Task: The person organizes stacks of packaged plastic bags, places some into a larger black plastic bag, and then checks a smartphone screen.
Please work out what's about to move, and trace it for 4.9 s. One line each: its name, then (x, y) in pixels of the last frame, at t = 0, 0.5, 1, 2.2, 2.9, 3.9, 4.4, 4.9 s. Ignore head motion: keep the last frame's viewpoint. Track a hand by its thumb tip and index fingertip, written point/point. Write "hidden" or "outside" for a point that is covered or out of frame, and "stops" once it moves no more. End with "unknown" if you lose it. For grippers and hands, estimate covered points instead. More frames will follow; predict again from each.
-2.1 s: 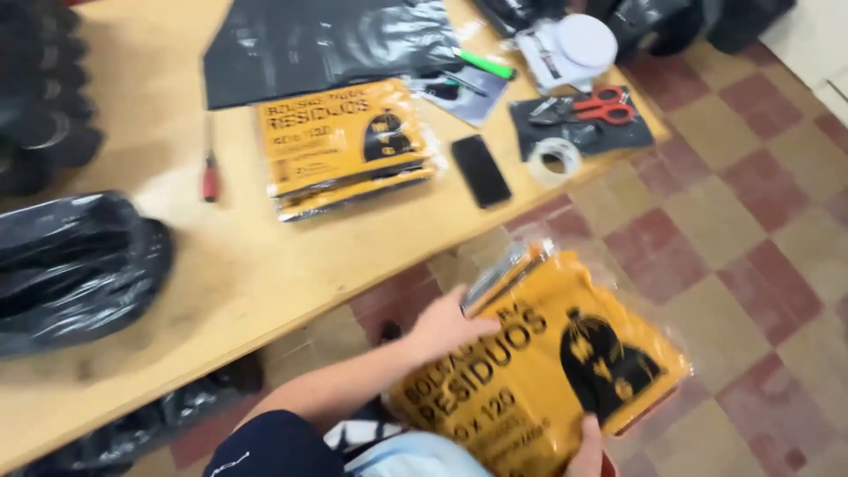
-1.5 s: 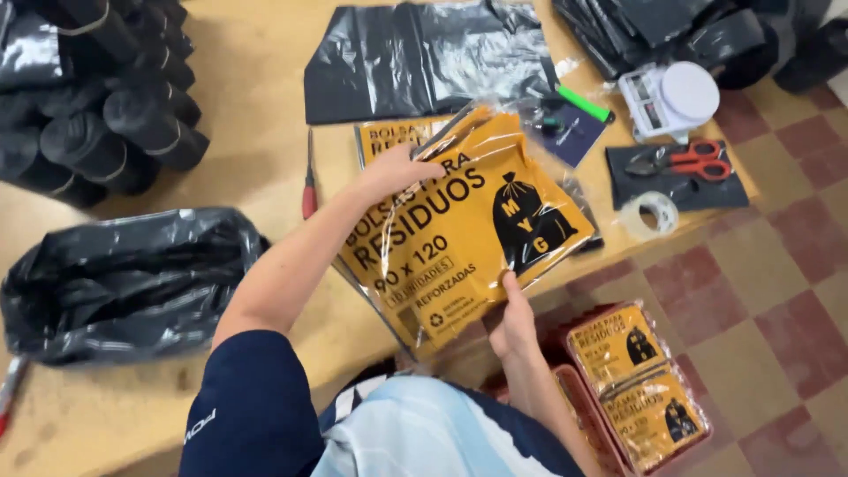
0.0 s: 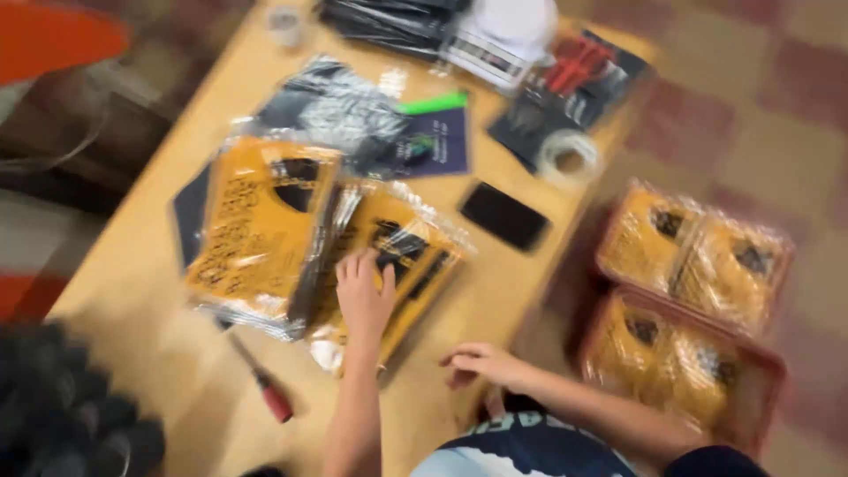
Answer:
stack of yellow trash bag packs: (625, 347) (625, 347) (625, 347) (640, 348) (644, 346) (636, 350) (731, 372) (683, 444)
left hand: (387, 268)/(377, 255) outside outside (628, 338)/(608, 324) (629, 319)/(604, 319) (635, 327)/(611, 326) (702, 363)/(675, 349) (722, 469)/(653, 405)
right hand: (450, 356)/(439, 359) outside outside (655, 336)/(673, 337) (661, 322)/(659, 321) (652, 357)/(657, 351) (733, 401)/(754, 391) (753, 449)/(720, 425)

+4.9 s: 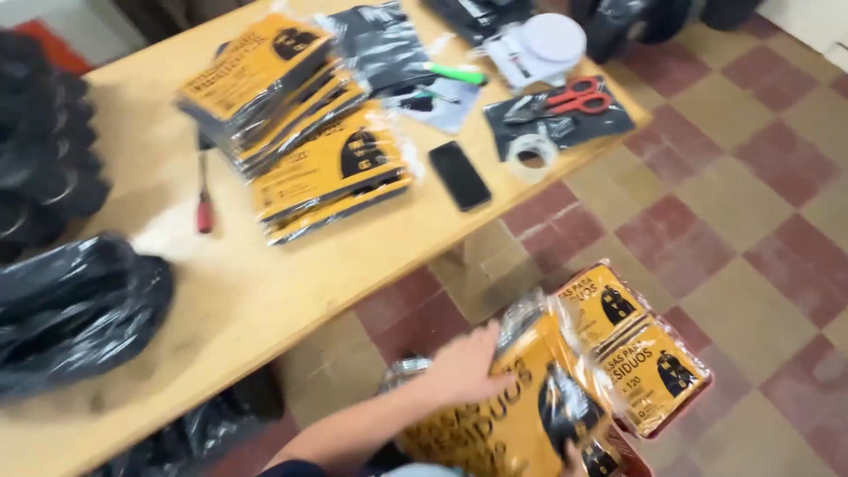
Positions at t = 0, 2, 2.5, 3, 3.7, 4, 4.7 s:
stack of yellow trash bag packs: (510, 404) (371, 162) stops
bundle of yellow trash bag packs: hidden (243, 41) (248, 45) outside (219, 199) (223, 271) (247, 312)
large open black plastic bag: (73, 315) (73, 315) (73, 315) (73, 315) (73, 315) (73, 315) outside
left hand: (517, 383)/(498, 324) (215, 71)/(200, 90) (227, 64)/(215, 74) outside (11, 224)/(0, 199) (68, 327)/(78, 310) (79, 339)/(69, 341)

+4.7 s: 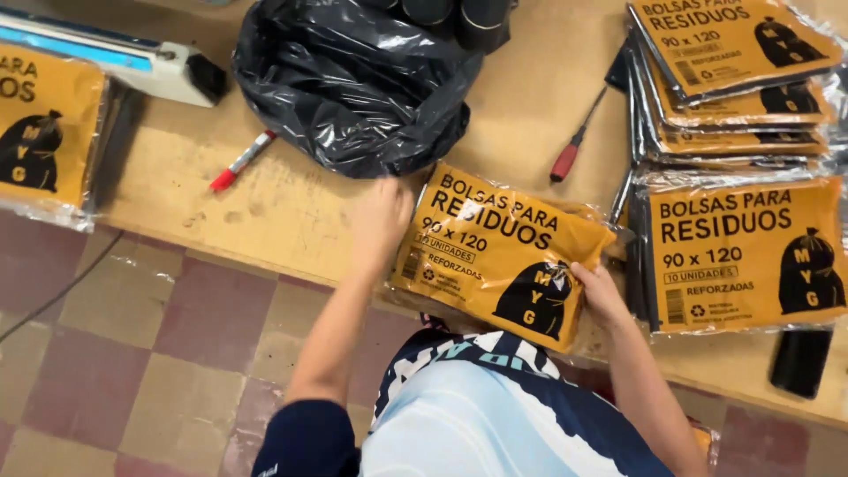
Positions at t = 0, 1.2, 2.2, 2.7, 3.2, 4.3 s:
bundle of yellow trash bag packs: (504, 256) (490, 261) (489, 233) (489, 233) (489, 233) hidden
yellow trash bag pack: hidden hidden (760, 247) (753, 232) (687, 254) (452, 207)
large open black plastic bag: (355, 82) (376, 111) stops
left hand: (408, 191)/(399, 184) (449, 233)/(417, 229) (673, 269)/(656, 247) (757, 259)/(732, 248) (809, 376)/(811, 339) (662, 281)/(636, 247)
right hand: (569, 260)/(566, 262) (576, 271)/(586, 293) (696, 296)/(717, 268) (731, 286)/(750, 256) (696, 271)/(682, 245) (683, 306)/(690, 284)

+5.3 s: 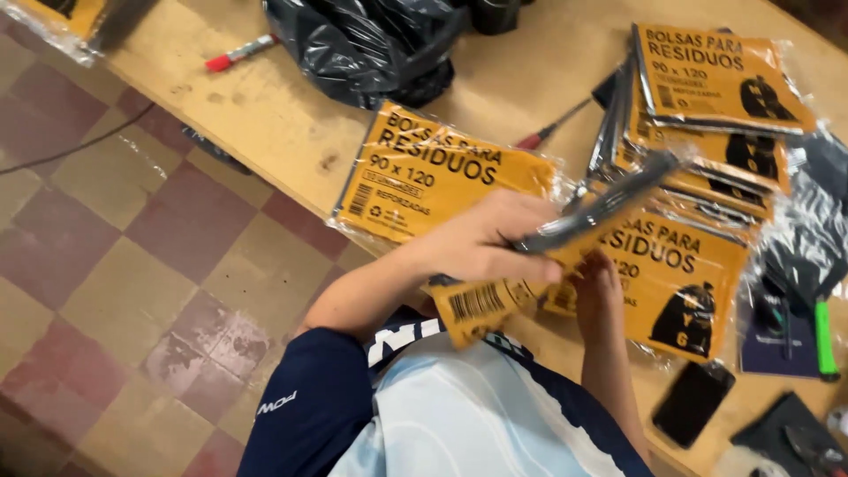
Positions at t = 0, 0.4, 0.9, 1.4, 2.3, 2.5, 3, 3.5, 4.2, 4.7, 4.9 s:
bundle of yellow trash bag packs: hidden hidden hidden hidden (466, 206) (468, 204) (464, 210) (455, 213) (434, 239) (447, 247) (446, 259)
yellow trash bag pack: (556, 252) (480, 161) (469, 205) (456, 195) hidden hidden hidden hidden hidden hidden hidden
large open black plastic bag: (364, 42) (364, 42) (364, 42) (364, 42) (364, 42) (364, 42) (364, 42) (364, 42) (364, 42) (363, 2) (377, 24)
left hand: (568, 275)/(549, 268) (400, 155)/(422, 147) (375, 158)/(385, 167) (375, 159)/(354, 156) (385, 169)/(371, 149) (389, 170)/(375, 152) (386, 167)/(363, 154) (394, 169)/(375, 166) (365, 193)/(364, 192) (383, 92)/(387, 73) (411, 100)/(418, 99)
right hand: (598, 268)/(593, 254) (514, 200)/(511, 213) (557, 182)/(547, 195) (519, 215)/(543, 216) (480, 215)/(524, 225) (481, 215)/(526, 224) (495, 224)/(531, 231) (495, 226)/(511, 238) (485, 255)/(476, 258) (476, 270)/(489, 263) (473, 286)/(487, 277)

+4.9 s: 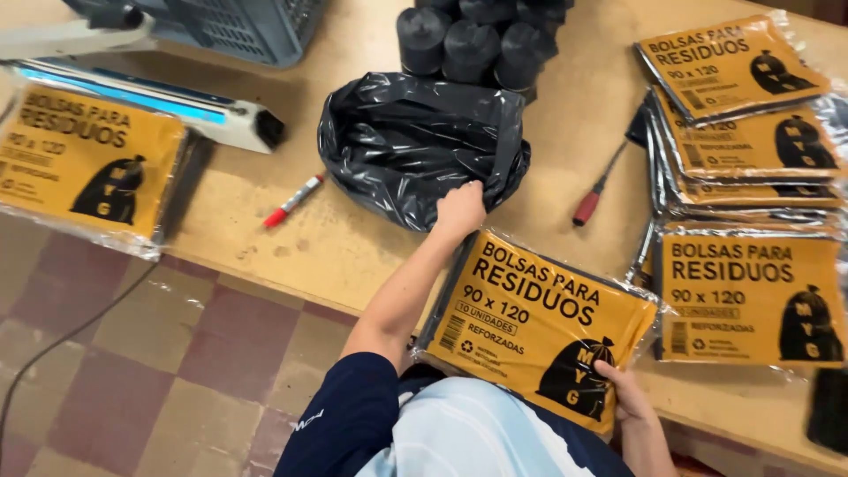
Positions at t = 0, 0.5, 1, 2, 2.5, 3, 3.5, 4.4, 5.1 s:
bundle of yellow trash bag packs: (537, 331) (583, 340) (592, 346) (469, 165) (462, 223) (455, 262) (509, 302) (487, 267) (455, 240)
large open black plastic bag: (424, 148) (468, 182) (468, 182) (362, 181) (355, 245) (362, 281) (441, 219) (434, 199) (422, 208)
left hand: (471, 203)/(473, 197) (518, 306)/(498, 297) (503, 355)/(487, 325) (401, 221)/(380, 221) (384, 297)/(374, 298) (341, 187)/(340, 186) (556, 214)/(572, 199) (390, 259)/(379, 273) (442, 336)/(426, 313)
right hand: (592, 363)/(593, 344) (630, 379)/(624, 363) (647, 373)/(656, 339) (507, 170)/(524, 169) (506, 228)/(519, 213) (505, 280)/(514, 251) (511, 276)/(518, 265) (484, 263)/(497, 257) (468, 248)/(482, 237)

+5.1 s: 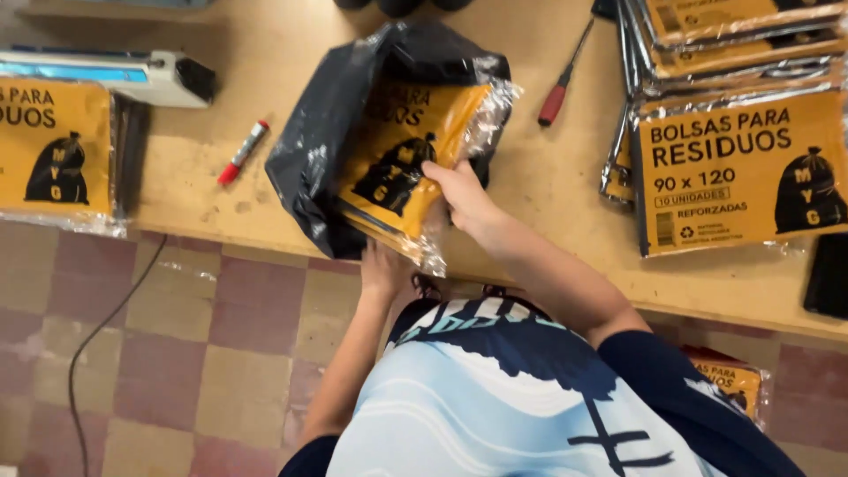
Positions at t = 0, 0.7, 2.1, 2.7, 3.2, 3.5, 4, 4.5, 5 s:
stack of yellow trash bag packs: (745, 172) (745, 172) (745, 172) (745, 172) (745, 172) (745, 172) (745, 172) (711, 172) (666, 187)
bundle of yellow trash bag packs: (411, 159) (393, 161) (381, 120) (381, 120) (381, 120) hidden hidden hidden hidden
large open black plastic bag: (378, 133) (380, 154) (379, 114) (341, 92) (363, 100) (382, 123) (368, 111) stops
left hand: (421, 262)/(401, 242) (392, 273)/(392, 250) (373, 207)/(368, 172) (226, 87)/(213, 78) (292, 104)/(280, 81) (331, 115)/(320, 66) (553, 180)/(565, 163) (654, 195)/(634, 187) (582, 183)/(564, 176)
right hand: (420, 164)/(440, 152) (418, 230)/(419, 185) (438, 218)/(435, 183) (502, 117)/(511, 110) (460, 76)/(471, 38) (456, 123)/(477, 57) (683, 179)/(712, 155) (807, 172)/(842, 167) (747, 203)/(774, 191)

